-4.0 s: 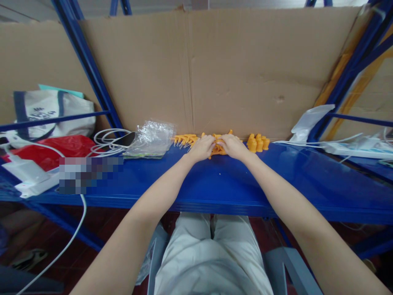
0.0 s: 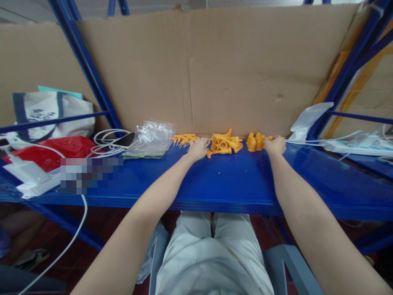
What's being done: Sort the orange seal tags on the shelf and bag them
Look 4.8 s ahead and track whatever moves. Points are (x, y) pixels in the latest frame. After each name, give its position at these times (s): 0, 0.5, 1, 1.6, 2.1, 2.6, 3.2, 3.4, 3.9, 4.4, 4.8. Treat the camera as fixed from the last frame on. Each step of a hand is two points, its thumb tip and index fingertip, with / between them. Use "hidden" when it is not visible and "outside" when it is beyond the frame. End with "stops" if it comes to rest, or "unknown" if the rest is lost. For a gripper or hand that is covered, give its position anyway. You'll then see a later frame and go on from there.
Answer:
orange T-handle corkscrew: (207, 142) (203, 139) (201, 137) (198, 133) (198, 138) (198, 138) (198, 138) (198, 138) hidden hidden hidden
orange T-handle corkscrew: hidden hidden hidden hidden hidden hidden hidden (220, 136) (212, 136) (212, 139) (211, 143)
orange plastic sheath: hidden hidden hidden hidden hidden (224, 145) (225, 143) (230, 136) (224, 135) (221, 138) (219, 143)
left hand: (206, 144)/(209, 144) (205, 141)/(208, 141) (202, 141)/(206, 137) (202, 140)/(202, 135) (200, 148)/(199, 142) (198, 150)/(199, 150) (198, 150)/(197, 146) (198, 149)/(197, 146) (208, 142)/(211, 131) (209, 143)/(212, 142) (209, 145)/(211, 144)

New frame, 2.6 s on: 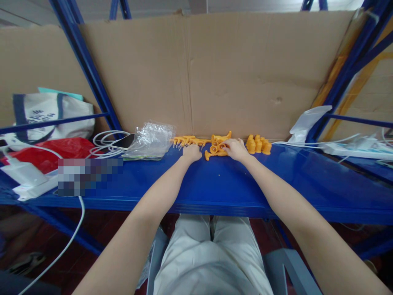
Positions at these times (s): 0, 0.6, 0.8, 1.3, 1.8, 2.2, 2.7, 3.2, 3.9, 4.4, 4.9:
orange T-handle corkscrew: hidden hidden (220, 138) (212, 138) (211, 141) (211, 145) (211, 146) (212, 146) (211, 147) (209, 152) (207, 156)
orange plastic sheath: (224, 147) (225, 145) (229, 138) (224, 138) (221, 141) (219, 145) (219, 147) (220, 146) (221, 142) stops
left hand: (198, 152)/(198, 152) (198, 152)/(197, 148) (198, 151)/(197, 148) (208, 144)/(210, 133) (209, 145)/(212, 144) (209, 147)/(211, 146) (209, 148)/(212, 147) (210, 147)/(213, 148) (216, 147)/(215, 151) stops
right hand: (224, 147)/(220, 146) (228, 143)/(223, 142) (233, 137)/(227, 136) (229, 135)/(222, 135) (222, 135)/(220, 140) (219, 141)/(218, 143) (219, 147)/(216, 146) (221, 149)/(219, 146) (225, 139)/(219, 138) stops

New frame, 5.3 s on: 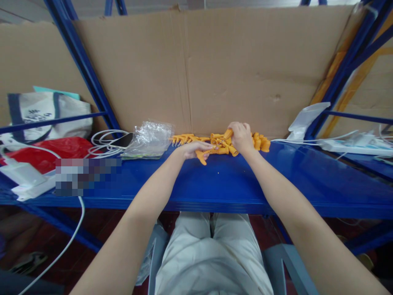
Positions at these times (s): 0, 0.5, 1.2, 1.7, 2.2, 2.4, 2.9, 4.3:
orange T-handle corkscrew: (201, 156) (196, 147) (196, 144) (196, 134) (197, 139) (197, 139) (197, 139) hidden
orange plastic sheath: (228, 134) (250, 133) (252, 141) hidden hidden hidden hidden hidden
left hand: (213, 148)/(215, 150) (202, 137)/(202, 137) (199, 137)/(198, 134) (200, 140)/(200, 136) (200, 142)/(201, 140) (199, 145)/(202, 142) (200, 150)/(202, 151) (209, 138)/(206, 124)
right hand: (234, 132)/(226, 129) (246, 139)/(250, 138) (254, 144)/(255, 139) (232, 141)/(232, 141) (215, 150)/(208, 144) (214, 150)/(209, 148) (224, 142)/(218, 139) (223, 133)/(229, 132)

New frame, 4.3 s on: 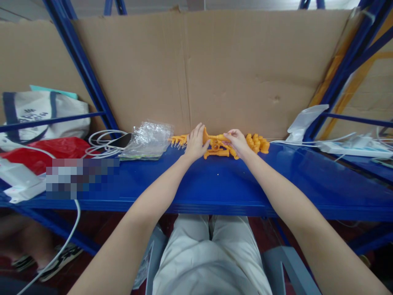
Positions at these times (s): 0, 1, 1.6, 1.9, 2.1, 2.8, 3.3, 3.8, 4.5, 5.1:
orange T-handle corkscrew: (207, 136) (207, 141) (206, 142) (206, 142) (206, 143) (203, 146) (199, 138) (198, 138) (207, 139) (208, 135)
orange plastic sheath: (222, 138) (215, 141) (215, 142) (216, 142) (217, 141) (237, 134) (268, 149) (265, 149) (262, 151) (262, 151)
left hand: (208, 140)/(205, 125) (207, 143)/(208, 142) (205, 145)/(207, 141) (207, 145)/(209, 143) (210, 147)/(210, 147) (206, 147)/(205, 149) (199, 139)/(205, 144) (201, 141)/(205, 144) (206, 144)/(210, 144) (208, 147)/(214, 138)
right hand: (222, 134)/(229, 134) (217, 141)/(213, 140) (216, 146)/(215, 144) (221, 140)/(216, 138) (222, 138)/(217, 137) (237, 133)/(234, 131) (263, 142)/(265, 139) unknown

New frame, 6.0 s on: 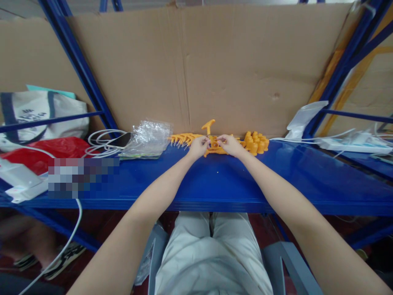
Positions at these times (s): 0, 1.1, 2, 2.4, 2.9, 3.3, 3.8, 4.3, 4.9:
orange T-handle corkscrew: (209, 126) (195, 134) (195, 134) hidden hidden hidden hidden hidden hidden
orange corkscrew with sheath: hidden (220, 139) (220, 139) (222, 138) (227, 130) (228, 130) (217, 135) (215, 146) (213, 145)
left hand: (210, 141)/(209, 145) (195, 145)/(194, 144) (199, 150)/(201, 151) (200, 150)/(200, 147) (201, 151)/(201, 146) (205, 143)/(205, 135) (209, 142)/(210, 138) (204, 143)/(210, 144) (206, 145)/(210, 145)
right hand: (218, 141)/(215, 142) (218, 141)/(215, 135) (221, 143)/(218, 140) (220, 140)/(218, 134) (224, 131)/(226, 122) (225, 128)/(227, 117) (221, 129)/(226, 130) (210, 141)/(216, 148) (209, 146)/(218, 150)

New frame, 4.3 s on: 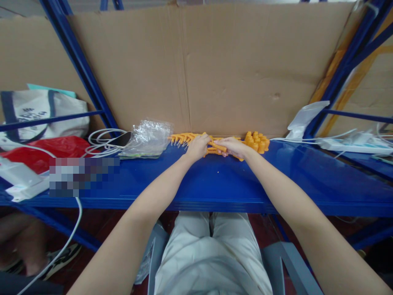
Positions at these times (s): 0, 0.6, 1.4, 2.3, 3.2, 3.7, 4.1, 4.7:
left hand: (204, 143)/(210, 143) (206, 145)/(210, 145) (208, 148)/(211, 147) (209, 145)/(212, 141) (210, 145)/(211, 142) (212, 145)/(216, 144) (211, 147)/(216, 144) (212, 151)/(215, 149)
right hand: (210, 141)/(216, 148) (209, 146)/(218, 150) (217, 156)/(218, 160) (215, 154)/(216, 158) (214, 152)/(214, 151) (215, 150)/(215, 148) stops

